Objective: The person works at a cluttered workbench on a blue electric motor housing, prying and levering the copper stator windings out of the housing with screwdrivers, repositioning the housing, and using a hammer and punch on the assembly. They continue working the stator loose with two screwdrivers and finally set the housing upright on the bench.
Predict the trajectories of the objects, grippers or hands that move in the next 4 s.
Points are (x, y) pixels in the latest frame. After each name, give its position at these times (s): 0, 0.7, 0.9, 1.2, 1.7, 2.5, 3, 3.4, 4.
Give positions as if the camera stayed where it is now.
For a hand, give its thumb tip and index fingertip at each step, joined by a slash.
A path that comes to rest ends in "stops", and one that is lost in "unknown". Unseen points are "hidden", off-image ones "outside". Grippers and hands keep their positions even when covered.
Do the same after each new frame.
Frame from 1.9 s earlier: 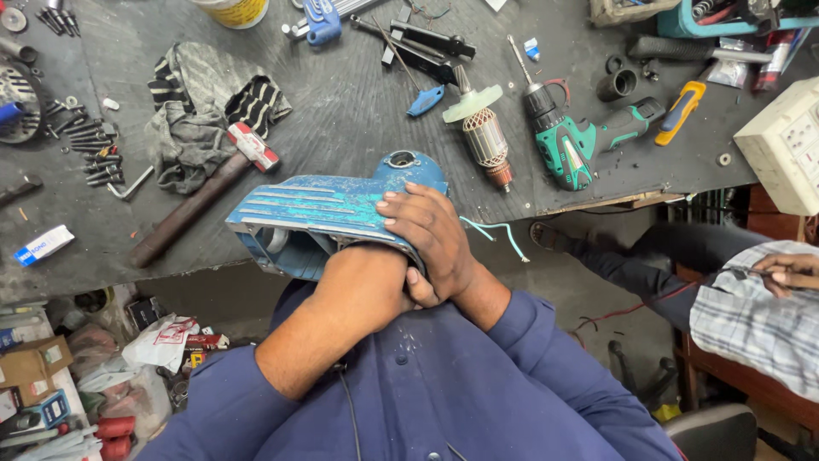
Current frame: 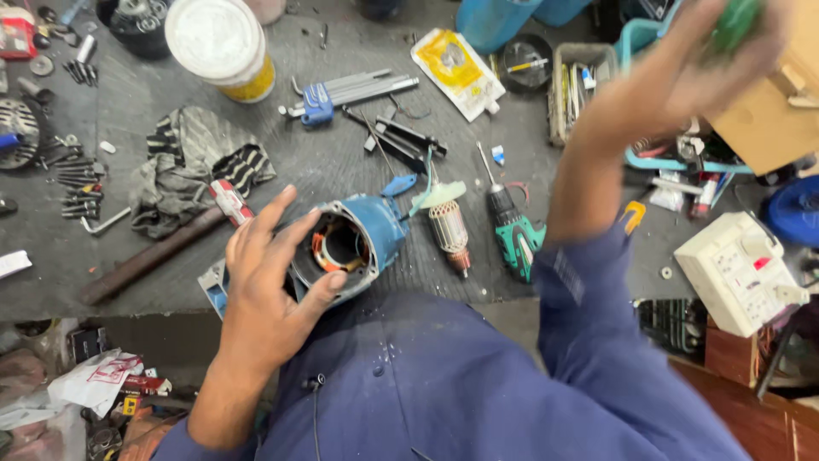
blue motor housing: (335, 250) (299, 265) (301, 257) (364, 250) (349, 249) (345, 226) (368, 242) (380, 244) (378, 244)
green screwdriver with bare steel shaft: (732, 28) (242, 231) (224, 243) (304, 322) (257, 310) (300, 304) (302, 297) (302, 299) (298, 290)
left hand: (348, 281)/(311, 209) (244, 256)/(239, 236) (253, 255)/(247, 243) (319, 335)/(324, 315) (253, 339)/(266, 319) (303, 328)/(311, 315) (318, 315)/(312, 283) (305, 321)/(303, 286) (299, 308)/(301, 274)
right hand: (679, 24)/outside (361, 280)/(389, 283) (372, 252)/(388, 263) (420, 203)/(431, 209) (356, 205)/(370, 196) (350, 206)/(360, 192) (380, 209)/(369, 189) (379, 221)/(370, 188) (382, 216)/(370, 186)

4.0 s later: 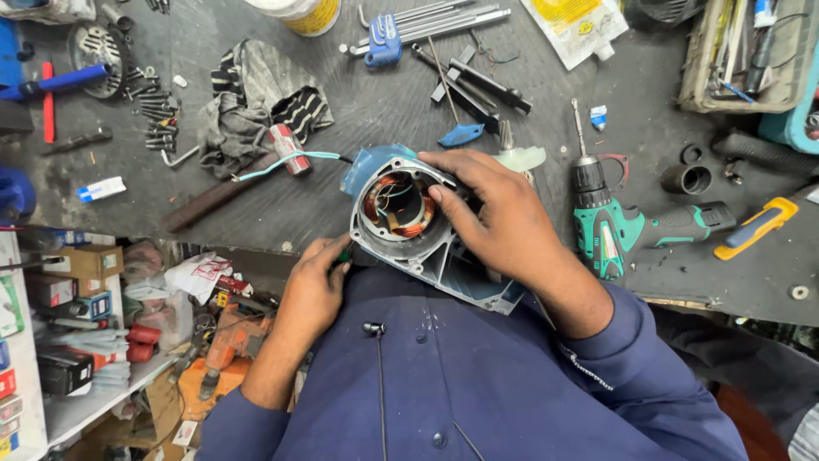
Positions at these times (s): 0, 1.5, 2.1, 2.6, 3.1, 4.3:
blue motor housing: (425, 228) (384, 230) (405, 241) (434, 236) stops
blue T-handle hex key: (450, 105) (450, 105) (450, 105) (450, 105) (450, 105) (413, 261)
left hand: (346, 266)/(351, 233) (325, 242)/(322, 223) (276, 179)/(270, 140) (239, 228)/(129, 213) (334, 217)/(299, 181) (383, 269)/(379, 241)
right hand: (435, 192)/(425, 156) (435, 280)/(453, 264) (486, 274)/(511, 262) (558, 134)/(588, 100) (430, 73)/(440, 55) (448, 312)/(477, 318)

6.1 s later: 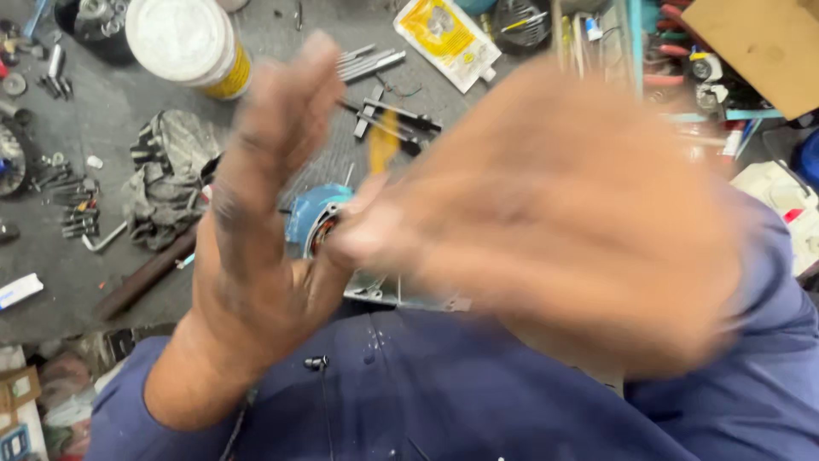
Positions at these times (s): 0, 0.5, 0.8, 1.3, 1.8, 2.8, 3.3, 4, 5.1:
blue motor housing: (335, 237) (335, 237) (335, 237) (335, 237) (376, 244) (379, 233) (374, 243) (374, 251) (379, 257)
green screwdriver with yellow shaft: (381, 143) (235, 336) (325, 314) (289, 253) (285, 274) (333, 268) (322, 308) (317, 320) (291, 285)
long red-handled screwdriver: hidden hidden hidden (602, 195) (495, 242) (482, 241) (485, 243) (488, 239) (546, 262)
left hand: (355, 224)/(301, 143) (285, 333)/(200, 305) (343, 320)/(329, 295) (313, 252)/(272, 229) (307, 272)/(264, 266) (367, 270)/(340, 252) (342, 325)/(335, 306) (348, 321)/(318, 316) (333, 290)/(295, 253)

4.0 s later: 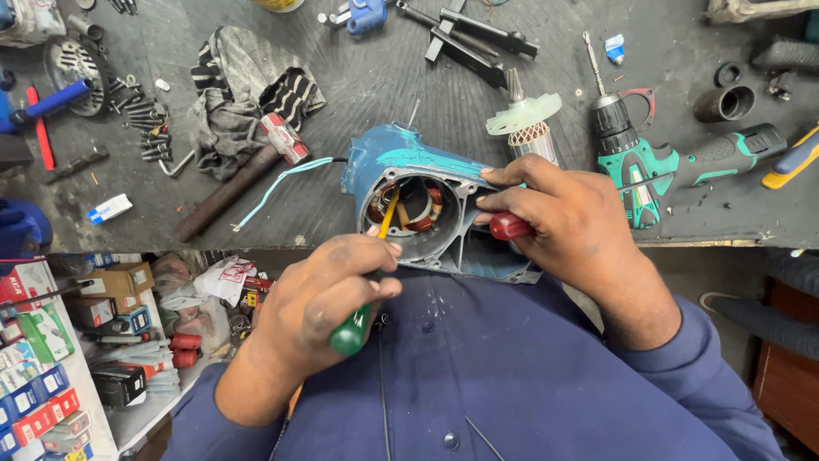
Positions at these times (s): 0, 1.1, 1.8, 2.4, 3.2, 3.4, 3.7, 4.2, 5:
green screwdriver with yellow shaft: (369, 282) (321, 273) outside (394, 341) (273, 302) (259, 348) (247, 360) (247, 170) (271, 185)
long red-handled screwdriver: (582, 202) (676, 257) (708, 268) (522, 334) (342, 327) (343, 381) (392, 404) (659, 304) (508, 290)
left hand: (402, 283)/(369, 281) (387, 256)/(341, 217) (135, 229)/(108, 165) (399, 299)/(426, 285) (374, 379)/(366, 358) (353, 419)/(343, 399) (366, 437)/(334, 405) (270, 193)/(254, 134) (295, 194)/(286, 168)
right hand: (503, 225)/(493, 207) outside/(717, 256) outside (574, 437)/(546, 383) (420, 404)/(437, 372) (421, 451)/(439, 419) outside/(472, 410) (651, 346)/(611, 312) (633, 341)/(592, 305)

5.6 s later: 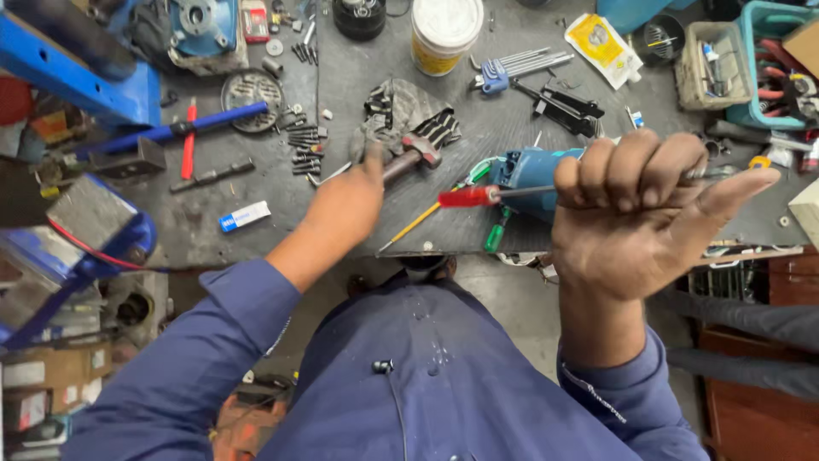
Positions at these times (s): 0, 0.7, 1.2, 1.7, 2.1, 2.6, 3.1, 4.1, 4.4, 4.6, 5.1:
long red-handled screwdriver: (576, 187) (462, 184) (528, 222) (478, 206) (497, 166) (504, 180) (519, 161) (561, 240) (572, 253) (570, 273) (567, 229)
hammer with red and silver head: (388, 172) (350, 189) (360, 190) (357, 302) (311, 414) (284, 296) (270, 316) (377, 181) stops
left hand: (373, 186)/(373, 152) (362, 221)/(348, 193) (359, 221)/(346, 208) (360, 247)/(356, 233) (357, 317)/(343, 304) (339, 254)/(341, 241) (354, 265)/(351, 265) (415, 213)/(422, 197) (471, 298)/(472, 275) (488, 317)/(491, 295) (387, 218)/(384, 206)
right hand: (759, 192)/(651, 201) (577, 309)/(499, 249) (632, 381)/(554, 314) (588, 294)/(527, 279) (602, 231)/(548, 236) (601, 241)/(553, 249) (614, 203)/(569, 218) (696, 213)/(657, 242) (637, 235)/(587, 258) (673, 257)/(612, 290) (663, 190)/(628, 184)

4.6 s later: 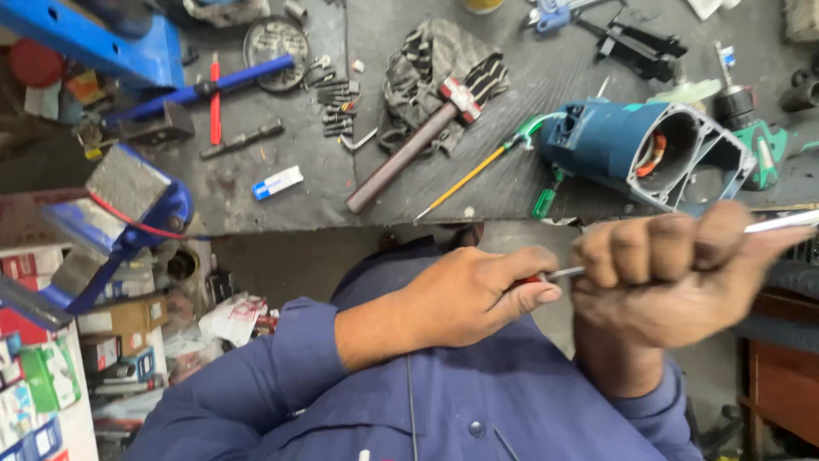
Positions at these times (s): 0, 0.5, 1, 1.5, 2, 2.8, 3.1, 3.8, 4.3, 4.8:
long red-handled screwdriver: (653, 250) (651, 198) (616, 69) (478, 88) (469, 80) stops
hammer with red and silver head: (416, 145) (418, 138) (422, 121) (326, 151) (277, 163) (282, 72) outside (279, 69) stops
dirty gray rag: (412, 115) (412, 115) (412, 115) (412, 115) (412, 109) (402, 221) (438, 222) (466, 216) (484, 180) (496, 173)
black and gray striped cloth: (450, 58) (450, 58) (450, 58) (450, 58) (450, 58) (450, 58) (450, 58) (422, 45) (411, 175) (400, 63)
left hand: (555, 301)/(555, 274) (431, 182)/(427, 168) (428, 163)/(421, 159) (326, 132)/(356, 143) (276, 148)/(301, 157) (309, 35)/(310, 15) (394, 9)/(371, 1) (384, 70)/(400, 40) (422, 213)/(399, 174) (382, 69)/(389, 51)
right hand: (795, 234)/(709, 273) (806, 153)/(754, 145) (785, 37)/(663, 67) (462, 92)/(454, 83) (421, 126)/(415, 93) (437, 208)/(437, 193) (476, 211)/(470, 192) (513, 232)/(513, 188) (525, 180)/(541, 138) (542, 186)/(566, 149)

